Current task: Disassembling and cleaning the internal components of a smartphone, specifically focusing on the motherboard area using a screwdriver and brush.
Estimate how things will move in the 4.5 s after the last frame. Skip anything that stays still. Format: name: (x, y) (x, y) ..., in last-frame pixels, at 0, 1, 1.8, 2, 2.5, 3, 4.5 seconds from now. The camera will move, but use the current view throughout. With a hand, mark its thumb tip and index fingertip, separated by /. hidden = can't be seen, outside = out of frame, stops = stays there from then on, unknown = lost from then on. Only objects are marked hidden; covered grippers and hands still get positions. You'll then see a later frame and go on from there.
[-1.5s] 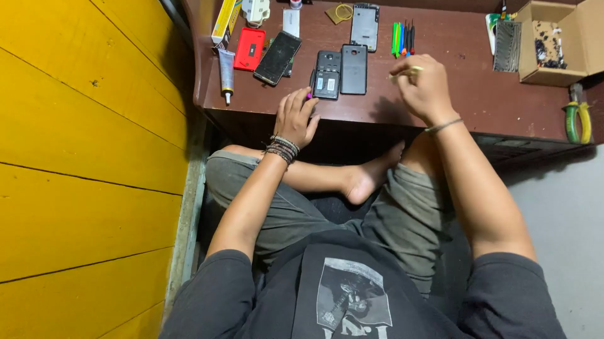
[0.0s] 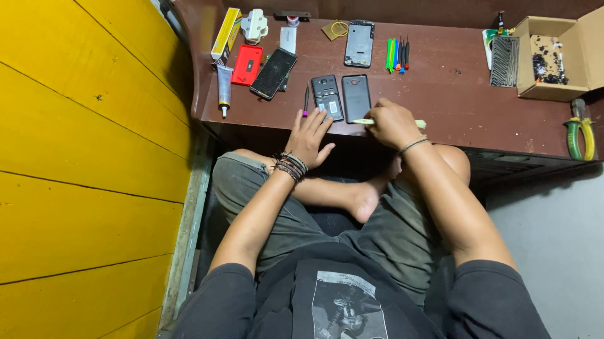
pale green cleaning brush: (389, 122) (389, 119) (394, 107) (395, 106) (393, 107) (394, 108) (426, 106)
black screwdriver with purple cap: (307, 100) (307, 100) (300, 105) (305, 110) (288, 106) (289, 106) (366, 98)
left hand: (335, 144)/(332, 117) (338, 143)/(335, 118) (310, 128)/(306, 115) (311, 130)/(306, 121) (297, 126)/(301, 122) (294, 124)/(298, 120) (334, 124)/(334, 113)
right hand: (370, 128)/(370, 119) (366, 128)/(375, 121) (384, 113)/(387, 102) (386, 112)/(382, 105) (385, 108)/(387, 91) (387, 119)/(385, 109) (367, 100)/(379, 62)

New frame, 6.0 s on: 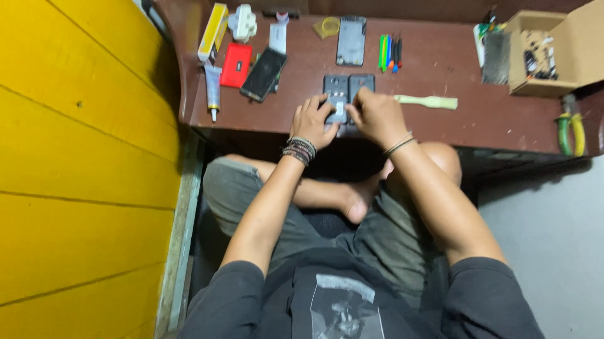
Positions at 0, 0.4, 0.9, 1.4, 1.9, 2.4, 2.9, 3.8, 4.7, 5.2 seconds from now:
black screwdriver with purple cap: hidden hidden hidden hidden hidden hidden hidden (357, 115) (360, 115) (369, 106)
left hand: (338, 125)/(333, 111) (340, 127)/(331, 107) (342, 127)/(333, 105) (343, 127)/(333, 104) (342, 127)/(333, 104) (342, 126)/(333, 104) (342, 127)/(333, 105) (341, 126)/(333, 105) (342, 125)/(334, 104) (354, 124)/(349, 108)
right hand: (351, 110)/(361, 107) (343, 110)/(351, 107) (347, 113)/(345, 107) (347, 116)/(345, 111) (344, 122)/(345, 112) (351, 117)/(351, 107) (349, 119)/(350, 105) (359, 118)/(358, 109) (364, 112)/(362, 105) (374, 104)/(373, 94)

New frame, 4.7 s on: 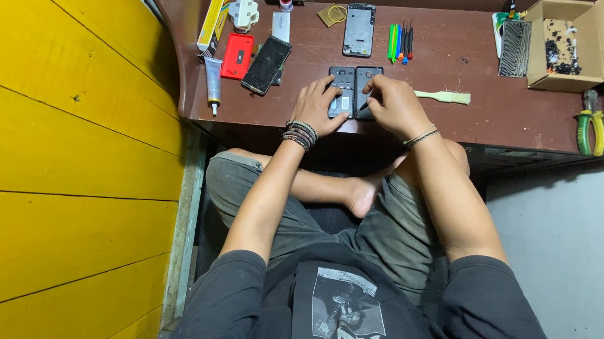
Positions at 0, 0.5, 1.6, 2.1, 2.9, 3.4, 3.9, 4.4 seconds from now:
black screwdriver with purple cap: (365, 105) (375, 96) (389, 90) (383, 88) (332, 107) (331, 111) (327, 117) (348, 92)
left hand: (346, 115)/(339, 93) (359, 114)/(355, 98) (363, 107)/(358, 104) (355, 101)/(351, 96) (326, 126)/(325, 112) stops
right hand: (370, 102)/(368, 95) (381, 93)/(379, 83) (396, 88)/(394, 80) (390, 85)/(387, 76) (338, 104)/(334, 97) (338, 108)/(335, 100) (335, 107)/(335, 101) (357, 89)/(350, 79)

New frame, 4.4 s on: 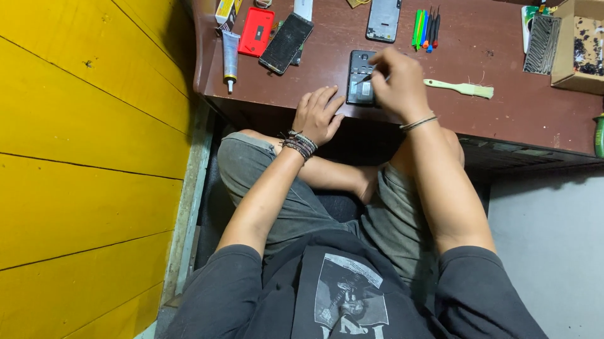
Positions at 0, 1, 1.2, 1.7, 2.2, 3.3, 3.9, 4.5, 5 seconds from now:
black screwdriver with purple cap: (370, 76) (388, 74) (387, 76) (384, 76) (375, 72) hidden hidden hidden hidden
left hand: (340, 114)/(342, 95) (362, 104)/(361, 70) (361, 104)/(360, 71) (362, 102)/(360, 71) (359, 102)/(360, 72) (358, 102)/(360, 72) (361, 103)/(358, 75) (357, 103)/(358, 73) (359, 104)/(357, 78)
right hand: (379, 74)/(373, 62) (391, 77)/(386, 66) (390, 78)/(387, 66) (387, 75)/(385, 65) (379, 76)/(380, 70) (377, 67)/(374, 65) (375, 67)/(370, 61) (376, 72)/(375, 68) (376, 75)/(375, 68)

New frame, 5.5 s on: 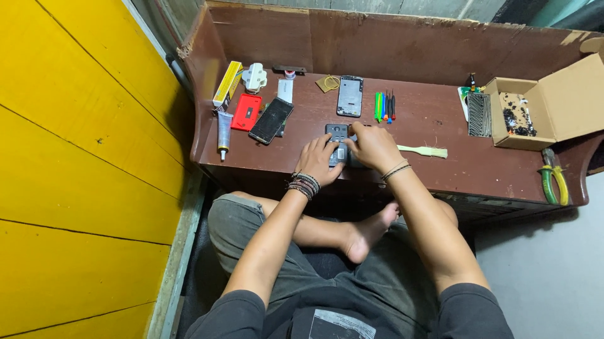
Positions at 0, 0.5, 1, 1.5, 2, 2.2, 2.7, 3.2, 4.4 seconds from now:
black screwdriver with purple cap: hidden hidden (352, 141) (356, 141) (360, 145) (362, 146) (365, 149) stops
right hand: (351, 142)/(353, 135) (355, 143)/(357, 132) (353, 144)/(356, 137) (356, 147)/(359, 138) (363, 149)/(362, 141) (366, 147)/(365, 141) (370, 149)/(369, 145) stops

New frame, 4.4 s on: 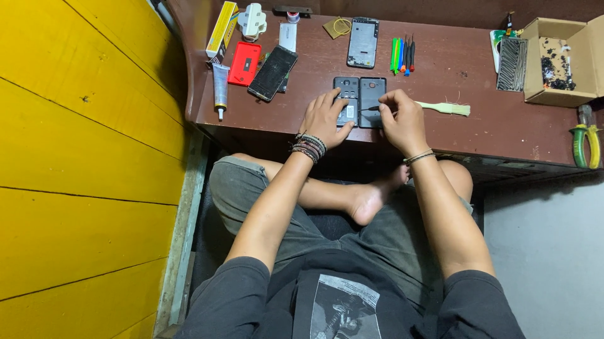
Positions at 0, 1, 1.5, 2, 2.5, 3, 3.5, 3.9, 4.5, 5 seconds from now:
black screwdriver with purple cap: (377, 108) (366, 99) (379, 105) (403, 116) (408, 120) (416, 117) (402, 115) (360, 107) (351, 106) (336, 103)
left hand: (352, 124)/(347, 102) (351, 125)/(348, 102) (353, 124)/(348, 102) (358, 121)/(355, 98) (384, 113)/(381, 109) (384, 114)/(381, 107) (320, 123)/(316, 101) (334, 133)/(328, 110) (336, 140)/(335, 115) (335, 137)/(333, 117)
right hand: (383, 108)/(381, 103) (369, 100)/(368, 93) (385, 104)/(385, 98) (404, 114)/(407, 111) (410, 118)/(412, 114) (419, 115)/(422, 113) (404, 114)/(405, 110) (359, 109)/(357, 103) (349, 108)/(346, 100) (341, 89)/(344, 90)

